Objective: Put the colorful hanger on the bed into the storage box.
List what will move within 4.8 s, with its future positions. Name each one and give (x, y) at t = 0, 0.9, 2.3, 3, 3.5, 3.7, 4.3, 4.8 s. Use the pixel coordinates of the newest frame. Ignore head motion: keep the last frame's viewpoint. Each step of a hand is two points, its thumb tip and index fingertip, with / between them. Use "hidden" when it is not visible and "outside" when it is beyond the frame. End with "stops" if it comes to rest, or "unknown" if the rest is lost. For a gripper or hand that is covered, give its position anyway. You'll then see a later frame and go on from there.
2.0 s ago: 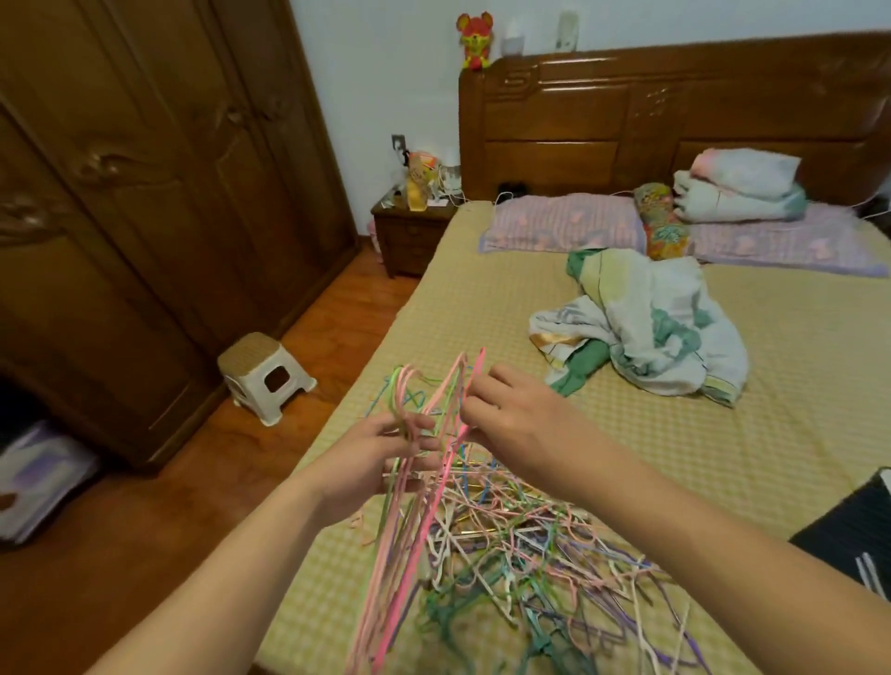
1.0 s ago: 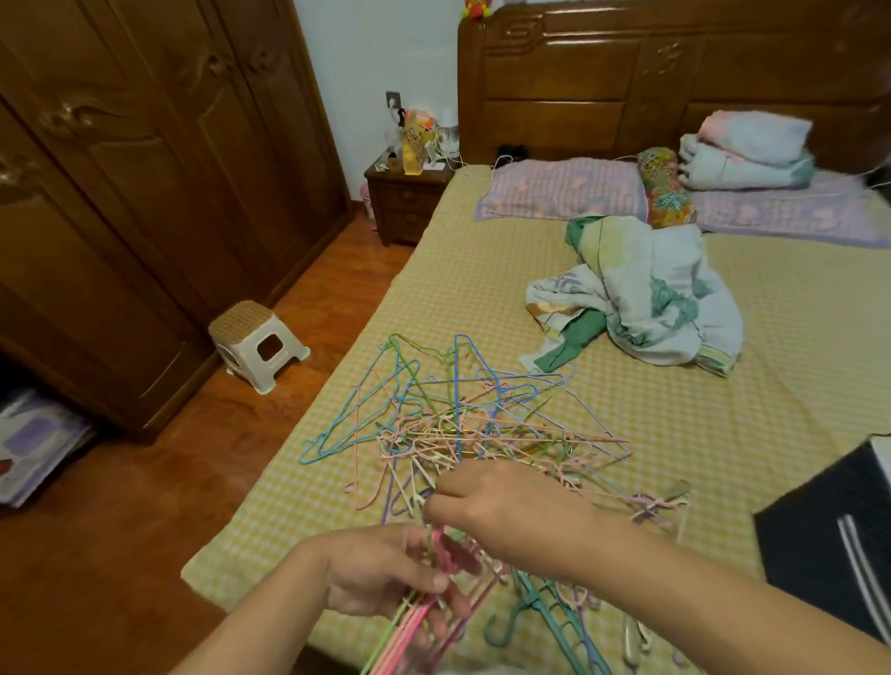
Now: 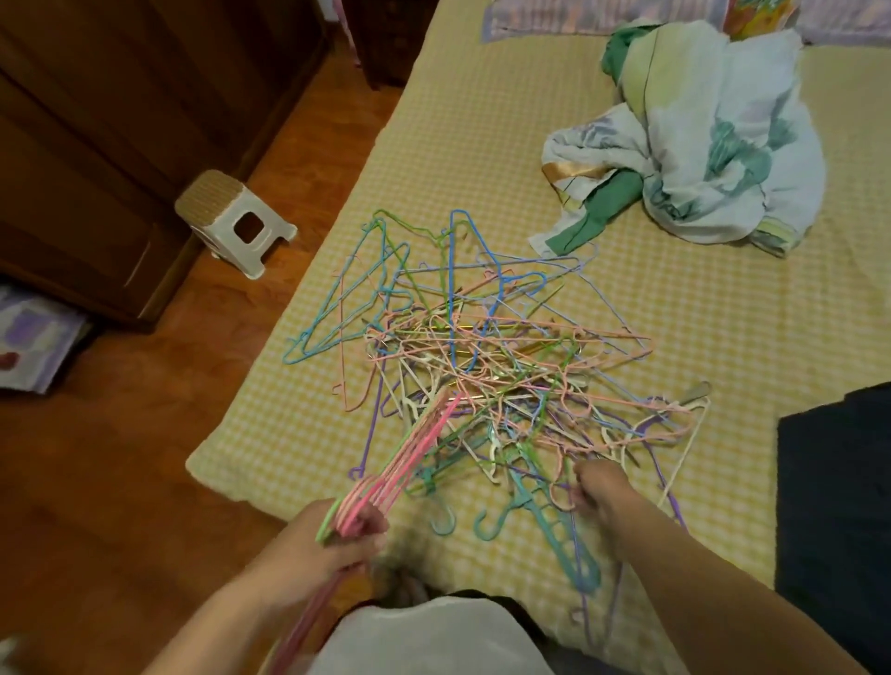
bunch of pink and green hangers: (362, 515) (336, 454) (385, 424) (272, 354) (295, 419) (313, 429) (292, 430) (275, 396)
green wire hanger: (522, 425) (491, 475) (410, 399) hidden hidden hidden hidden hidden
pale pink wire hanger: (536, 355) (536, 355) (536, 355) (536, 355) (536, 355) (536, 355) (571, 385) (546, 341)
left hand: (389, 542)/(378, 537) (347, 466)/(349, 468) (417, 419)/(422, 389) (269, 293)/(257, 293) (336, 419)/(314, 423) (348, 436)/(326, 448) (329, 431)/(294, 456) (301, 410)/(274, 428)
right hand: (580, 475)/(575, 473) (561, 493)/(544, 496) (404, 303)/(393, 343) (563, 445)/(562, 445) (559, 414)/(554, 415) (571, 409)/(568, 412) (583, 419)/(578, 407) (592, 453)/(590, 430)

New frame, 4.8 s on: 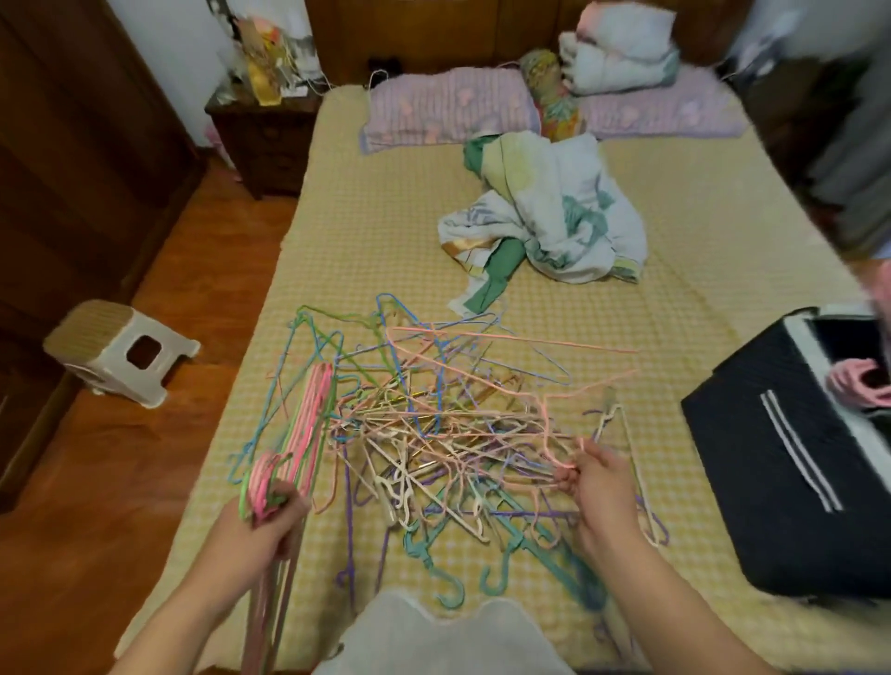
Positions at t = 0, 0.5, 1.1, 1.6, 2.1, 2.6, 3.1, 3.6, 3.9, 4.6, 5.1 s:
bunch of pink and green hangers: (285, 494) (236, 474) (270, 528) (326, 528) (316, 565) (305, 514) (297, 445) (289, 438) (296, 421) (264, 480) (286, 521)
pale pink wire hanger: (522, 373) (435, 472) (307, 507) hidden hidden hidden hidden hidden hidden hidden hidden
pale pink wire hanger: hidden hidden (527, 456) (527, 456) (527, 456) (578, 418) (635, 321) (463, 492) (405, 410) (353, 456) (351, 510)
left hand: (313, 501)/(293, 528) (275, 462)/(276, 459) (311, 535)/(321, 527) (338, 551)/(335, 551) (326, 598)/(333, 597) (316, 542)/(312, 544) (315, 459)/(318, 457) (307, 440)/(315, 428) (324, 416)/(331, 412) (313, 487)/(331, 440) (307, 555)/(329, 534)
right hand: (577, 461)/(569, 442) (445, 452)/(430, 454) (315, 477)/(310, 470) (567, 594)/(562, 591) (553, 523)/(551, 519) (589, 479)/(569, 491) (587, 387)/(567, 389) (456, 406)/(440, 420) (397, 340)/(381, 368) (303, 424)/(283, 419) (308, 480)/(292, 488)

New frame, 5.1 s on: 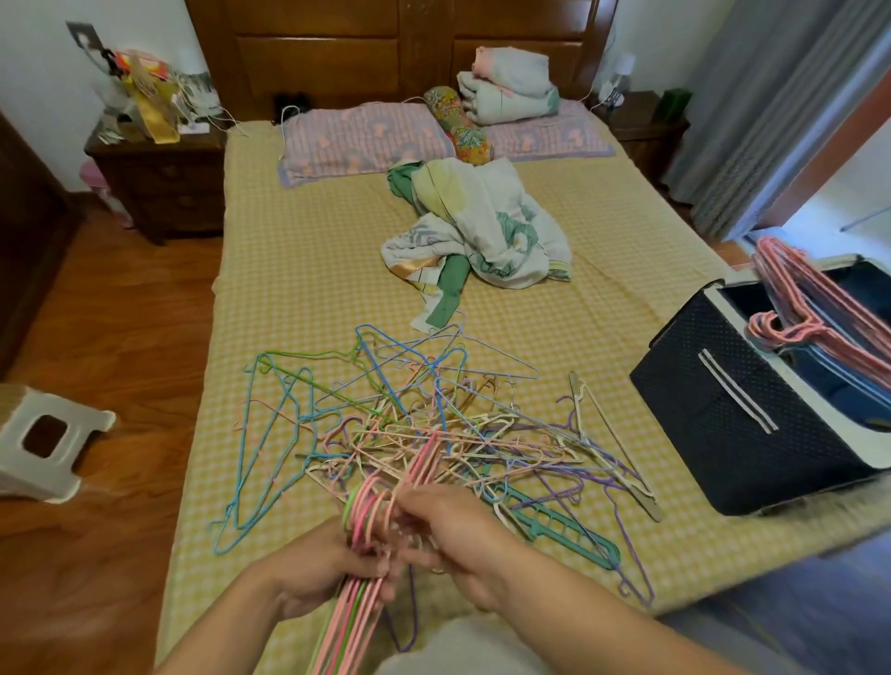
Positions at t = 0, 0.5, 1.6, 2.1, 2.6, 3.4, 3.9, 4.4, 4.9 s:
bunch of pink and green hangers: (372, 550) (386, 545) outside (272, 556) (268, 420) (319, 454) (345, 452) (575, 412) outside
pale pink wire hanger: hidden (467, 463) (467, 463) (432, 431) (367, 411) (403, 419) (394, 435) hidden hidden
left hand: (397, 579)/(403, 556) (408, 565)/(404, 549) outside (292, 539)/(279, 526) (295, 410)/(322, 381) (358, 428)/(385, 371) (391, 424)/(397, 393) (600, 362)/(591, 334) outside
right hand: (393, 500)/(382, 511) (482, 523)/(475, 529) (530, 504)/(523, 495) (518, 401)/(503, 400) (443, 265)/(433, 276) (459, 323)/(442, 324) (485, 352)/(490, 301) (567, 379)/(544, 406) outside

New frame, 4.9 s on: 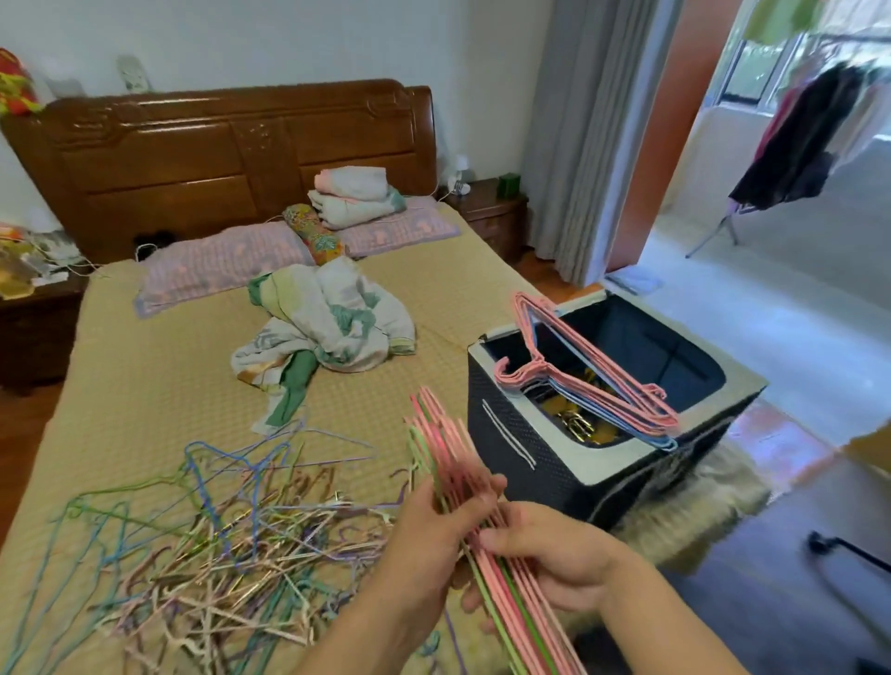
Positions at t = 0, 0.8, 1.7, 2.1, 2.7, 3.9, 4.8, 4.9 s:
bunch of pink and green hangers: (480, 536) (548, 385) (651, 304) (620, 334) (627, 329) hidden hidden hidden
left hand: (488, 496)/(485, 479) (601, 345)/(612, 343) (643, 371)/(639, 349) (602, 397)/(597, 387) (596, 391)/(597, 383) outside outside (31, 657)/(36, 651)
right hand: (463, 541)/(439, 536) (519, 415)/(507, 405) (680, 319)/(671, 322) (656, 347)/(637, 353) (669, 329)/(630, 325) outside (185, 603)/(172, 607) (182, 603)/(168, 608)

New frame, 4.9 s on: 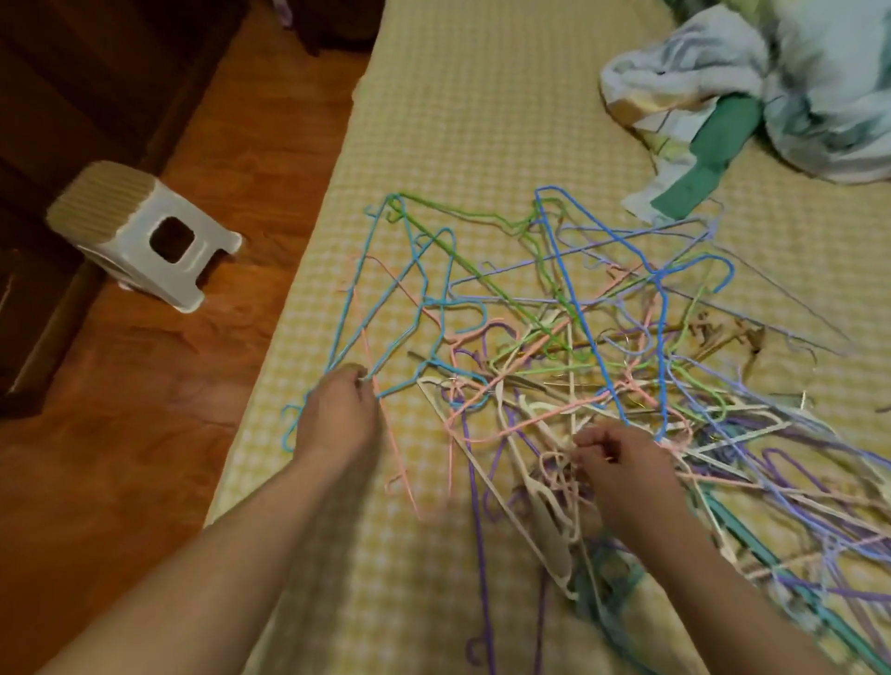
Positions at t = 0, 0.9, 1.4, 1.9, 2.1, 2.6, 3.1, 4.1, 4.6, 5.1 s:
light blue wire hanger: (369, 320) (405, 404) (394, 558) (372, 540) (369, 534) (339, 547) outside outside outside hidden
dark blue wire hanger: (615, 299) (615, 299) (615, 299) (615, 299) (615, 299) (639, 303) (838, 429) outside outside hidden
left hand: (365, 387)/(365, 378) (330, 540)/(354, 532) (420, 570)/(438, 505) (324, 512)/(353, 516) (318, 512)/(336, 517) (270, 523)/(316, 518) unknown
right hand: (580, 454)/(570, 455) (338, 411)/(395, 331) (428, 534)/(407, 535) (666, 363)/(677, 348) (649, 345)/(678, 327) (669, 329)/(654, 331) outside outside outside unknown

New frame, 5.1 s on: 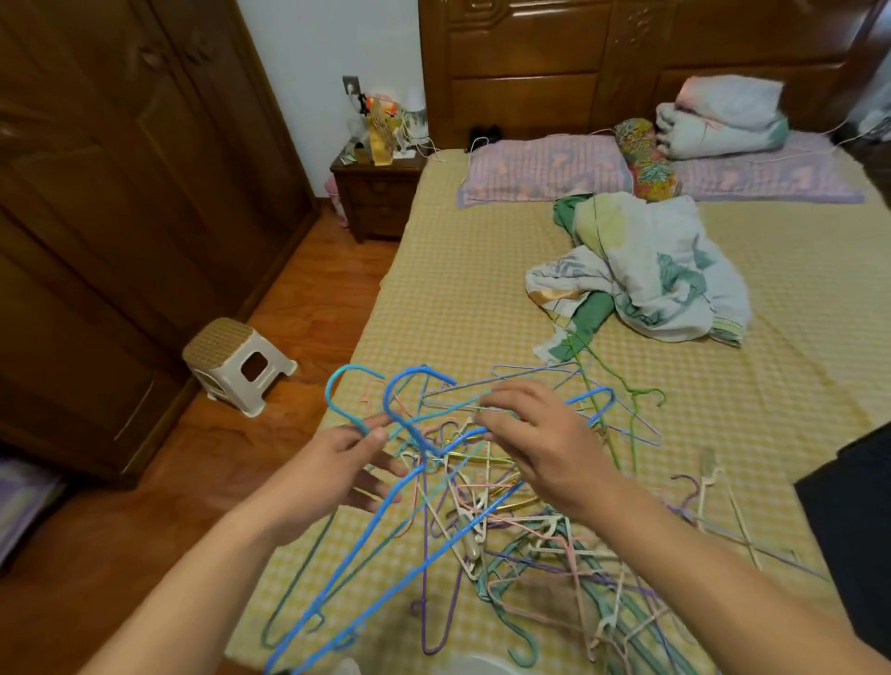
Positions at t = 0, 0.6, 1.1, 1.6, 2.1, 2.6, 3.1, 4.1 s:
light blue wire hanger: (365, 487) (397, 542) (372, 577) (374, 554) (374, 465) (336, 381) (392, 424) (411, 442)
dark blue wire hanger: (439, 501) (405, 539) (361, 583) (371, 560) (377, 465) (349, 379) (405, 419) (429, 434)
pale pink wire hanger: hidden hidden (563, 525) (561, 515) (573, 384) (511, 404) (524, 380) (445, 432)
left hand: (385, 430)/(402, 419) (438, 520)/(417, 535) (380, 558)/(385, 556) (385, 549)/(384, 559) (393, 451)/(394, 458) (354, 312)/(363, 315) (388, 344)/(395, 326) (399, 331)/(450, 341)
right hand: (491, 424)/(484, 413) (496, 509)/(487, 470) (612, 611)/(604, 612) (577, 550)/(573, 546) (610, 432)/(597, 421) (534, 299)/(552, 307) (480, 282)/(498, 303) (388, 304)/(393, 338)

